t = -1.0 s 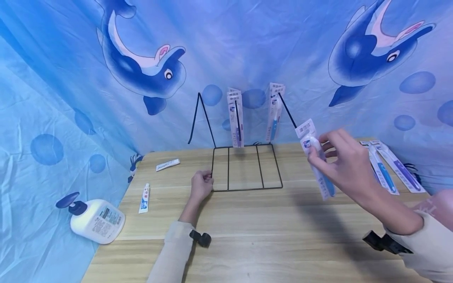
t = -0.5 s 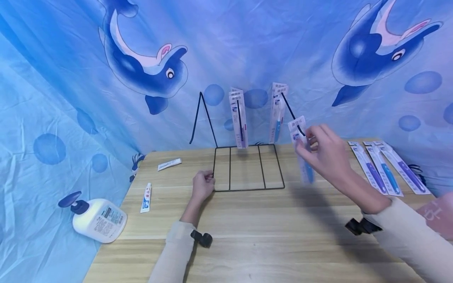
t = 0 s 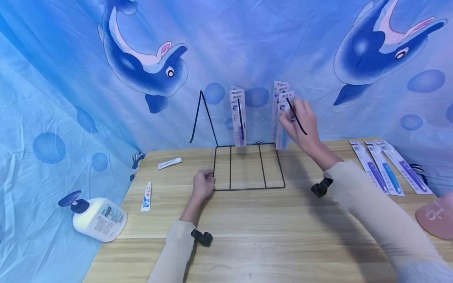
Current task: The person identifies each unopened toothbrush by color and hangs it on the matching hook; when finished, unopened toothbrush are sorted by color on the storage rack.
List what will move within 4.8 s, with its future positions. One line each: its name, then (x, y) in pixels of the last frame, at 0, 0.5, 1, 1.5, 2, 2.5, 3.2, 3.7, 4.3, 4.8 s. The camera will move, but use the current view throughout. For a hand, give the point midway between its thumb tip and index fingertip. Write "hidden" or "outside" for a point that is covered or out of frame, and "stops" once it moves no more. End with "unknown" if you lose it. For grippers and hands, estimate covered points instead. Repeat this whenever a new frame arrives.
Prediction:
packaged purple toothbrush: (370, 167) (370, 167) (370, 167) (370, 167) (354, 150) (368, 154) (366, 130) (314, 144) (261, 166) (248, 154)
right hand: (285, 112) (281, 103) (305, 115) (360, 136) (361, 153) (369, 134) (358, 103) (309, 114) (251, 148) (243, 141)

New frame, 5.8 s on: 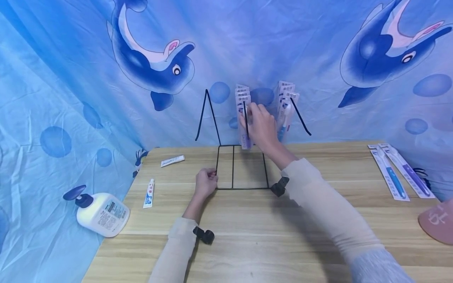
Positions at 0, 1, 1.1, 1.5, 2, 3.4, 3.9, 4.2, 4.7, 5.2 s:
packaged blue toothbrush: (389, 173) (380, 156) (379, 155) (377, 151) (378, 152) (337, 153) (326, 159) (306, 140) (295, 121) (291, 114)
right hand: (241, 114) (365, 140) (374, 144) (381, 159) (384, 156) (330, 143) (316, 148) (303, 135) (292, 116) (287, 111)

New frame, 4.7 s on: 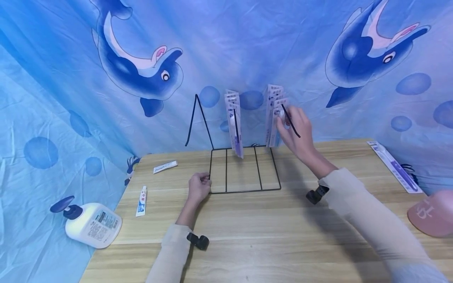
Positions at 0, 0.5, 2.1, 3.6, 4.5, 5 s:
packaged purple toothbrush: (395, 167) (395, 167) hidden (277, 157) (242, 154) (234, 135)

